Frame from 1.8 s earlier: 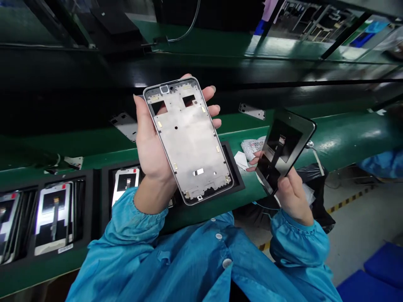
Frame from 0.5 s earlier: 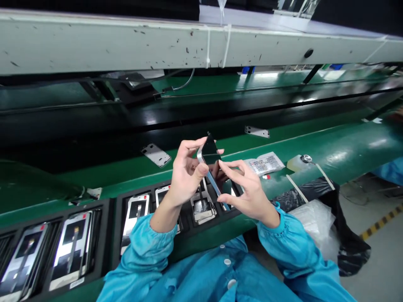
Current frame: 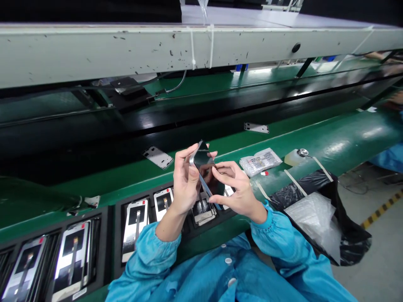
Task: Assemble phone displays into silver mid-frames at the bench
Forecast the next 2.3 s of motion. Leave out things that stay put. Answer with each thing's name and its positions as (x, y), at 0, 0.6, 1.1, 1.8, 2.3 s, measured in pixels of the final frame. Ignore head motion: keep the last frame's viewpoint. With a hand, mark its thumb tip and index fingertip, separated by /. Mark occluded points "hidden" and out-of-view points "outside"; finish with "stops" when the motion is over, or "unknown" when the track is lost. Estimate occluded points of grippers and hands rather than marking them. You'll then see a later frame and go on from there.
silver phone mid-frame: (203, 178) (221, 201) (227, 199) hidden hidden
black phone display: (209, 172) (221, 202) (228, 202) (206, 157) (205, 157)
left hand: (192, 165)/(198, 148) (201, 167)/(228, 174) (219, 172)/(230, 174) unknown
right hand: (204, 202)/(205, 172) (233, 166)/(218, 187) (224, 170)/(223, 186) (221, 198)/(224, 199) (216, 200)/(213, 194)

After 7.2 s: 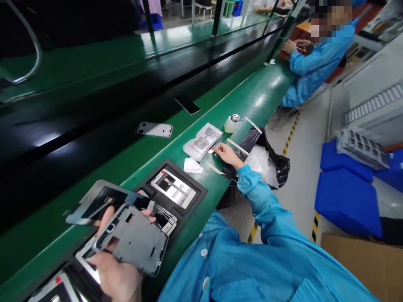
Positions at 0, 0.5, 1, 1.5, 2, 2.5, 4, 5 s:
silver phone mid-frame: hidden (145, 246) (149, 270) (118, 207) (101, 208) (84, 226) (158, 230) hidden
black phone display: hidden (151, 187) (165, 186) (178, 185) (170, 197) (155, 187) (159, 230) (117, 197)

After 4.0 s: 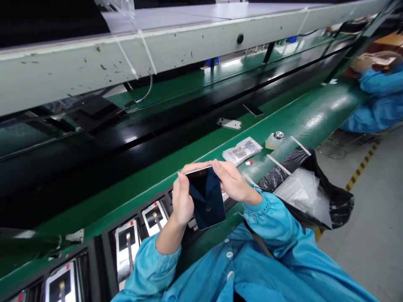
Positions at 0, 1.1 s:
black phone display: (207, 198) (186, 168)
left hand: (177, 171)/(205, 169) (158, 131)/(181, 140)
right hand: (211, 159)/(192, 174) (207, 197)/(214, 194)

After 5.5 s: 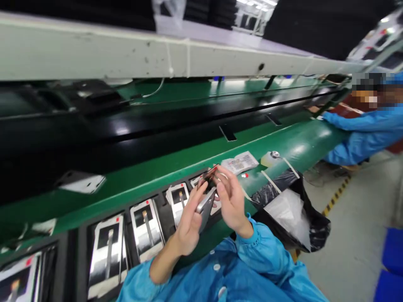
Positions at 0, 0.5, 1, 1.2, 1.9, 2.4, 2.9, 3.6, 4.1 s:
silver phone mid-frame: (205, 206) (212, 206) (194, 197) (191, 209) (188, 218) (174, 220) (176, 228) (177, 214) (159, 182)
black phone display: (210, 180) (211, 185) (193, 175) (191, 173) (205, 176) (223, 177) (229, 175) (236, 183) (208, 192)
left hand: (195, 224)/(203, 187) (214, 229)/(214, 192) (190, 200)/(193, 177) (171, 191)/(181, 174) (155, 181)/(192, 162) (131, 183)/(178, 160) (133, 188)/(178, 160) (137, 180)/(173, 157) (117, 156)/(141, 144)
right hand: (215, 184)/(213, 169) (224, 177)/(222, 176) (245, 168)/(247, 176) (245, 171)/(249, 177) (228, 189)/(208, 195) (235, 179)/(213, 188) (233, 190)/(216, 183) (239, 223)/(225, 188) (219, 227)/(207, 191)

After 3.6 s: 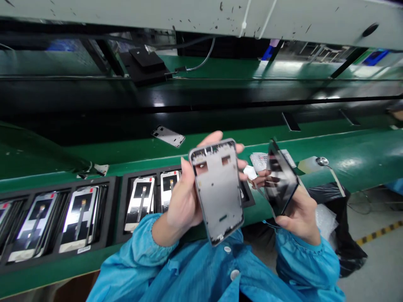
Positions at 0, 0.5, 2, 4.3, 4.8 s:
silver phone mid-frame: (218, 191) (200, 155) (221, 167) hidden hidden
black phone display: (279, 179) (241, 178) (227, 163) (219, 162) (213, 158)
left hand: (186, 146)/(222, 131) (168, 117)/(191, 110) (215, 162)/(215, 129) (230, 123)/(236, 131) (199, 102)/(227, 117)
right hand: (271, 220)/(262, 180) (246, 216)/(244, 178) (227, 199)/(234, 153) (232, 188)/(234, 179) (228, 202)/(227, 195)

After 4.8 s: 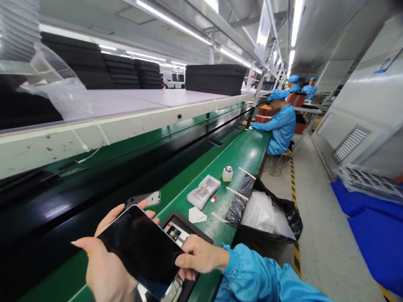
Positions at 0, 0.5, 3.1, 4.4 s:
black phone display: (141, 249) (103, 299) (193, 159) (193, 159)
silver phone mid-frame: (144, 200) (144, 200) (144, 200) (113, 249)
black phone display: (176, 233) hidden (176, 241) (194, 203)
left hand: (68, 229)/(122, 210) (69, 270)/(137, 220) (186, 156)/(182, 154) (79, 244)/(118, 226)
right hand: (171, 292)/(179, 275) outside (175, 265)/(182, 250) (199, 202)/(195, 200)

